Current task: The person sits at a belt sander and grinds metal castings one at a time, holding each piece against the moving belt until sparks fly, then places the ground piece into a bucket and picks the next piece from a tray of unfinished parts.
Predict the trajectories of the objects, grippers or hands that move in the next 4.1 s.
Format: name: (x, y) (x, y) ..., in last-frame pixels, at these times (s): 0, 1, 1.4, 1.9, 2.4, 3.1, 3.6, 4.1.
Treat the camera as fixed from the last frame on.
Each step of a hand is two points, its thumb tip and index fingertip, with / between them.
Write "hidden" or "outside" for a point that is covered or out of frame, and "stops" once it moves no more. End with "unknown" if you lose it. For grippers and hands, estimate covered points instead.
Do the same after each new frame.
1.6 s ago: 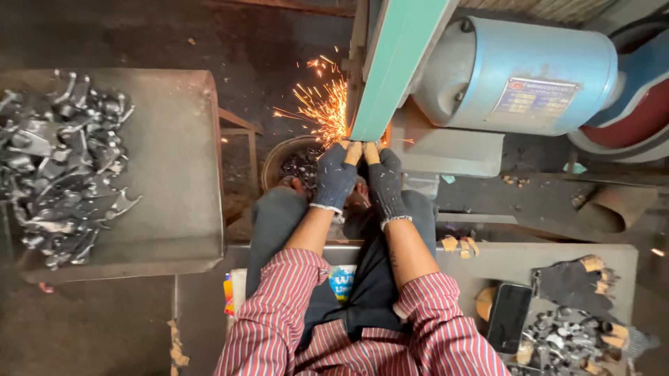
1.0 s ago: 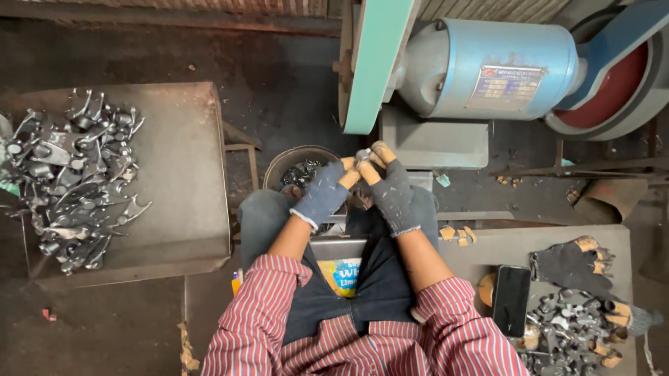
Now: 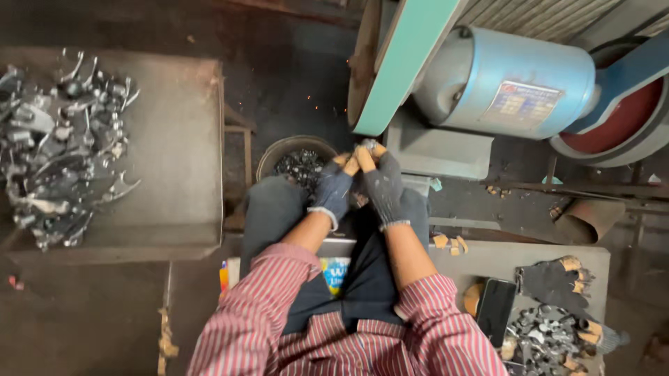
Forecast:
forked metal casting: (366, 145) (373, 144) (378, 144) (359, 176) (355, 145) (360, 185) (357, 148) (355, 148)
left hand: (355, 159)/(357, 151) (369, 144)/(367, 149) (378, 148)/(374, 148) (355, 196)/(359, 156) (357, 152)/(364, 149) (369, 210)/(360, 170) (360, 153)/(367, 149) (348, 170)/(353, 155)
right hand: (362, 151)/(358, 151) (381, 145)/(374, 145) (389, 149)/(377, 148) (354, 192)/(357, 173) (349, 158)/(348, 146) (347, 204)/(353, 181) (355, 168)/(352, 147) (344, 168)/(345, 152)

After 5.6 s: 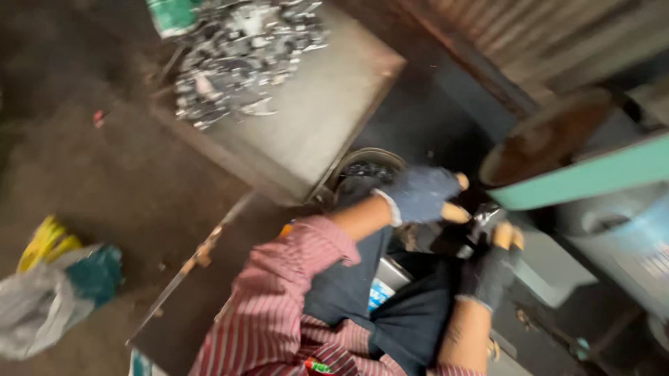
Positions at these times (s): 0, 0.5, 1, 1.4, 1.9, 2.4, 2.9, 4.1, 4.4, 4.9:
forked metal casting: (259, 108) (322, 109) (452, 227) (462, 191) (481, 196) (502, 224) (435, 242) (439, 225) (472, 226) (476, 195)
left hand: (449, 215)/(442, 191) (323, 125)/(316, 89) (436, 228)/(426, 228) (449, 194)/(444, 190) (470, 193)/(470, 193) (487, 232)/(494, 221) (422, 255)/(426, 257) (425, 247)/(433, 236) (448, 236)/(450, 229) (465, 202)/(464, 197)
right hand: (509, 229)/(506, 223) (391, 221)/(401, 203) (446, 237)/(438, 221) (469, 191)/(453, 187) (478, 203)/(469, 195) (503, 237)/(515, 227) (435, 242)/(423, 239) (434, 236)/(428, 224) (461, 228)/(452, 218) (472, 200)/(463, 200)

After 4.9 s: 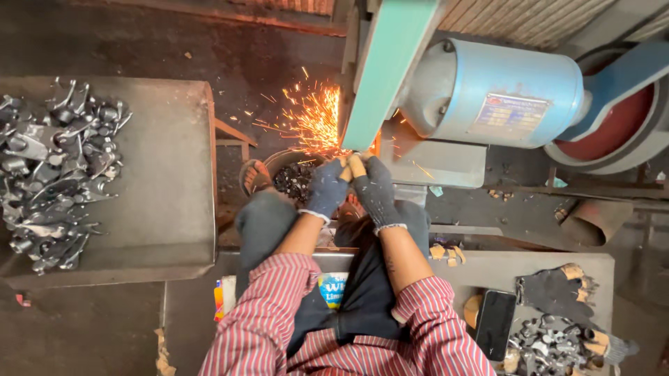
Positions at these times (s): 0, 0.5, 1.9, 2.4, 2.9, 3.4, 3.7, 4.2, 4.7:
forked metal casting: (349, 156) (352, 163) (370, 158) (354, 180) (351, 168) (352, 167) (353, 195) (355, 164) (350, 169)
left hand: (353, 164)/(351, 159) (355, 169)/(351, 159) (365, 162)/(363, 157) (355, 201)/(350, 169) (362, 180)/(367, 164) (358, 192)/(366, 171) (359, 221)/(349, 182) (359, 186)/(368, 175) (354, 181)/(361, 167)
right hand: (354, 160)/(351, 163) (362, 159)/(351, 156) (379, 159)/(372, 161) (351, 192)/(353, 185) (348, 173)/(343, 156) (345, 170)/(348, 152) (336, 226)/(341, 195) (344, 187)/(345, 163) (347, 171)/(342, 162)

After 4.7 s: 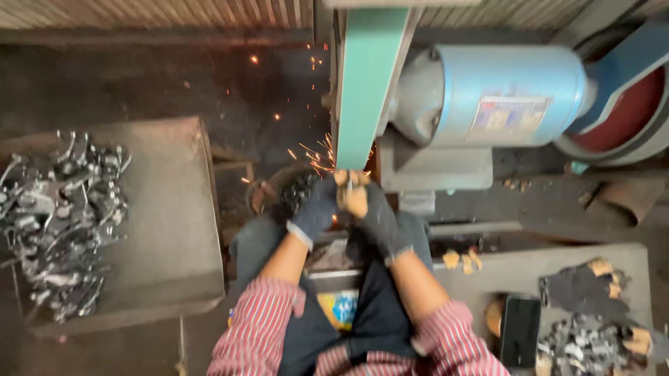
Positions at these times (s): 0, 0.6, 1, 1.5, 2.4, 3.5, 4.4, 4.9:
forked metal casting: (350, 184) (346, 173) (376, 173) (372, 171) hidden hidden hidden hidden
forked metal casting: hidden hidden hidden hidden (340, 234) (346, 171) (337, 171) (348, 171)
left hand: (355, 196)/(361, 181) (341, 187)/(339, 174) (369, 186)/(370, 183) (338, 197)/(333, 180) (329, 244)/(323, 227) (342, 175)/(345, 172) (333, 184)/(334, 173) (347, 178)/(341, 176)
right hand: (348, 186)/(342, 177) (351, 183)/(347, 181) (381, 180)/(375, 179) (388, 175)/(386, 170) (357, 224)/(346, 211) (353, 176)/(343, 176) (341, 174)/(334, 173) (355, 167)/(342, 167)

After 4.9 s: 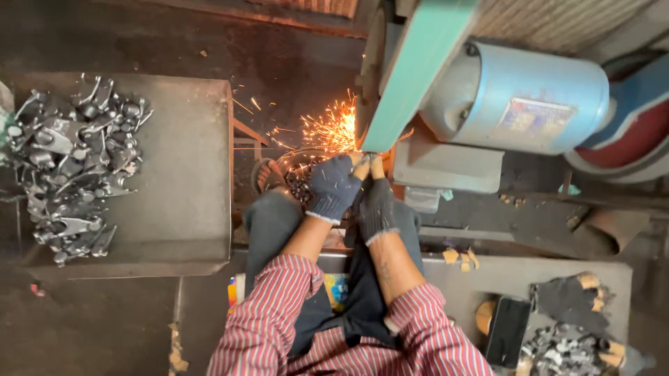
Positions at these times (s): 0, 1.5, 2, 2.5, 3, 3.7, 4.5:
forked metal casting: (368, 157) (387, 159) (365, 190) (367, 170) (367, 176) (376, 215) (365, 174)
left hand: (366, 163)/(359, 161) (383, 162)/(381, 163) (363, 207)/(360, 182) (364, 156)/(376, 159) (372, 196)/(379, 169) (384, 246)/(387, 196) (366, 180)/(376, 173)
right hand: (376, 154)/(363, 152) (395, 160)/(386, 159) (361, 201)/(362, 195) (359, 179)/(356, 160) (356, 193)/(357, 168) (377, 232)/(361, 218) (363, 174)/(356, 165)

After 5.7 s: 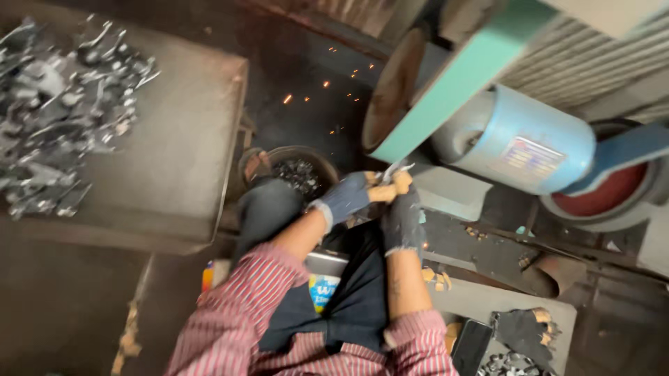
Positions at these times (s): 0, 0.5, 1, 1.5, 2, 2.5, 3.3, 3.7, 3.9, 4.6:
forked metal casting: (394, 172) (374, 188) hidden hidden hidden hidden hidden hidden hidden hidden
forked metal casting: (71, 200) (71, 200) (102, 183) (343, 220) (364, 167) (381, 168) (379, 192) (359, 160) (368, 164) (372, 165)
left hand: (390, 194)/(390, 184) (229, 184)/(219, 180) (142, 181)/(143, 178) (344, 243)/(341, 210) (357, 179)/(350, 177) (375, 167)/(375, 168) (365, 201)/(363, 180) (351, 170)/(351, 159) (366, 173)/(366, 168) (360, 172)/(373, 175)
right hand: (399, 176)/(388, 175) (381, 189)/(377, 181) (311, 236)/(316, 213) (347, 227)/(336, 211) (368, 166)/(352, 165) (382, 173)/(372, 171) (376, 193)/(392, 178) (360, 163)/(353, 163) (369, 169)/(368, 174) (365, 167)/(368, 169)

